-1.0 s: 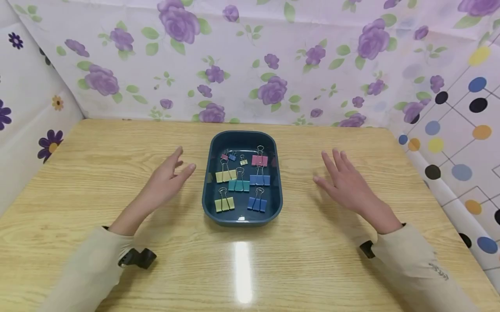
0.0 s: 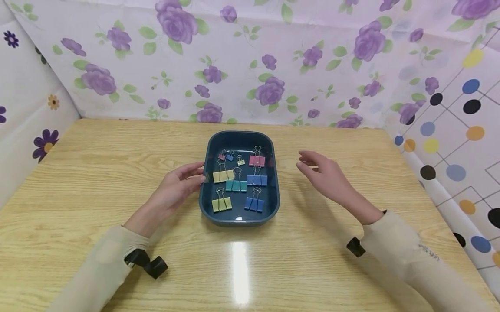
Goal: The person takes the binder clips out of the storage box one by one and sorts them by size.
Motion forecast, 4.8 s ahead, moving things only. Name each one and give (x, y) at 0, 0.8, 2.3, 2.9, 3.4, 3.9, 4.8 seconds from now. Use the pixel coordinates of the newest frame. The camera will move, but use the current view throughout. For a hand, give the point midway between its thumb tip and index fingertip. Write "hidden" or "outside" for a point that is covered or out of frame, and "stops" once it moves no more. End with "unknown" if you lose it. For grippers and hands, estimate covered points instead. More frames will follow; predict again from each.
medium blue binder clip: (254, 205) (254, 205) (250, 211) (249, 212) (247, 207) (247, 200) (258, 181)
right hand: (294, 157) (261, 170) (245, 196) (245, 198) (244, 193) (243, 185) (253, 164)

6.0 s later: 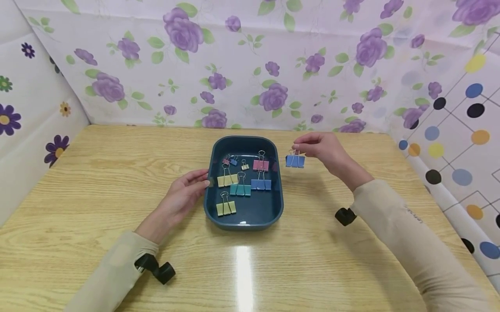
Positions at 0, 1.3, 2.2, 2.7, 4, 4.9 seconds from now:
right hand: (290, 145) (297, 153) (294, 153) (301, 144) (266, 154) (231, 181)

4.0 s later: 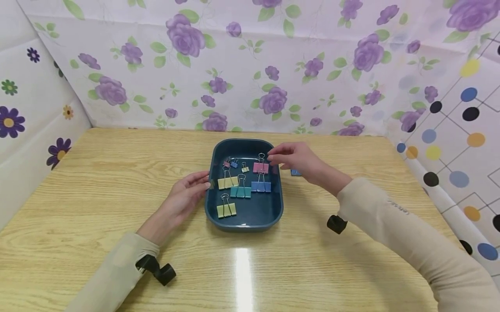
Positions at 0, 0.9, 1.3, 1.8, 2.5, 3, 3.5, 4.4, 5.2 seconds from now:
medium yellow binder clip: (226, 210) (226, 210) (226, 210) (226, 212) (225, 211) (227, 209) (232, 201) (256, 163) (284, 148)
right hand: (266, 156) (232, 182) (224, 189) (218, 194) (219, 196) (220, 192) (226, 184) (250, 147) (278, 134)

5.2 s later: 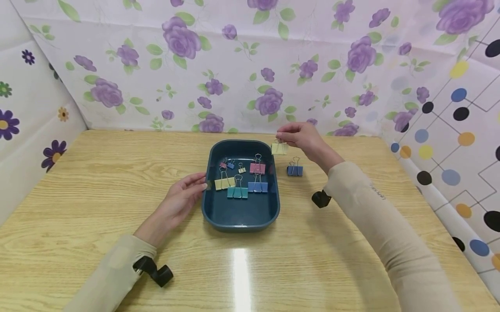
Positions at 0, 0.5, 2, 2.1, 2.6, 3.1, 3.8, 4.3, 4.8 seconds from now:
medium yellow binder clip: (280, 148) (297, 150) (317, 170) (317, 170) stops
right hand: (274, 134) (291, 136) (310, 156) (310, 157) (309, 158) (310, 158) (312, 144) (292, 144) (265, 144)

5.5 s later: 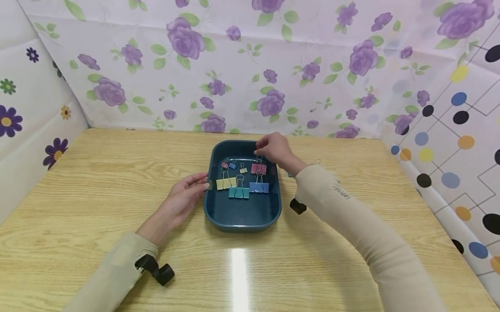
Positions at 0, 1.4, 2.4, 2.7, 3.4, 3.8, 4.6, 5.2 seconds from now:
medium pink binder clip: (259, 169) (251, 176) (258, 159) (269, 152) (302, 150) (321, 152) (337, 163) (338, 171)
right hand: (253, 149) (242, 164) (252, 145) (264, 138) (297, 134) (313, 138) (330, 150) (332, 157)

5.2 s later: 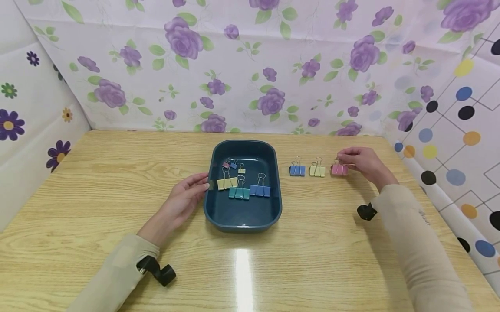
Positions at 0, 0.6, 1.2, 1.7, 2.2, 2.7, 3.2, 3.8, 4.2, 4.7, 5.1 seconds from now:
right hand: (333, 156) (332, 158) (334, 157) (338, 146) (324, 137) (296, 143) (274, 153) (252, 166) (244, 171) (237, 176) (236, 177)

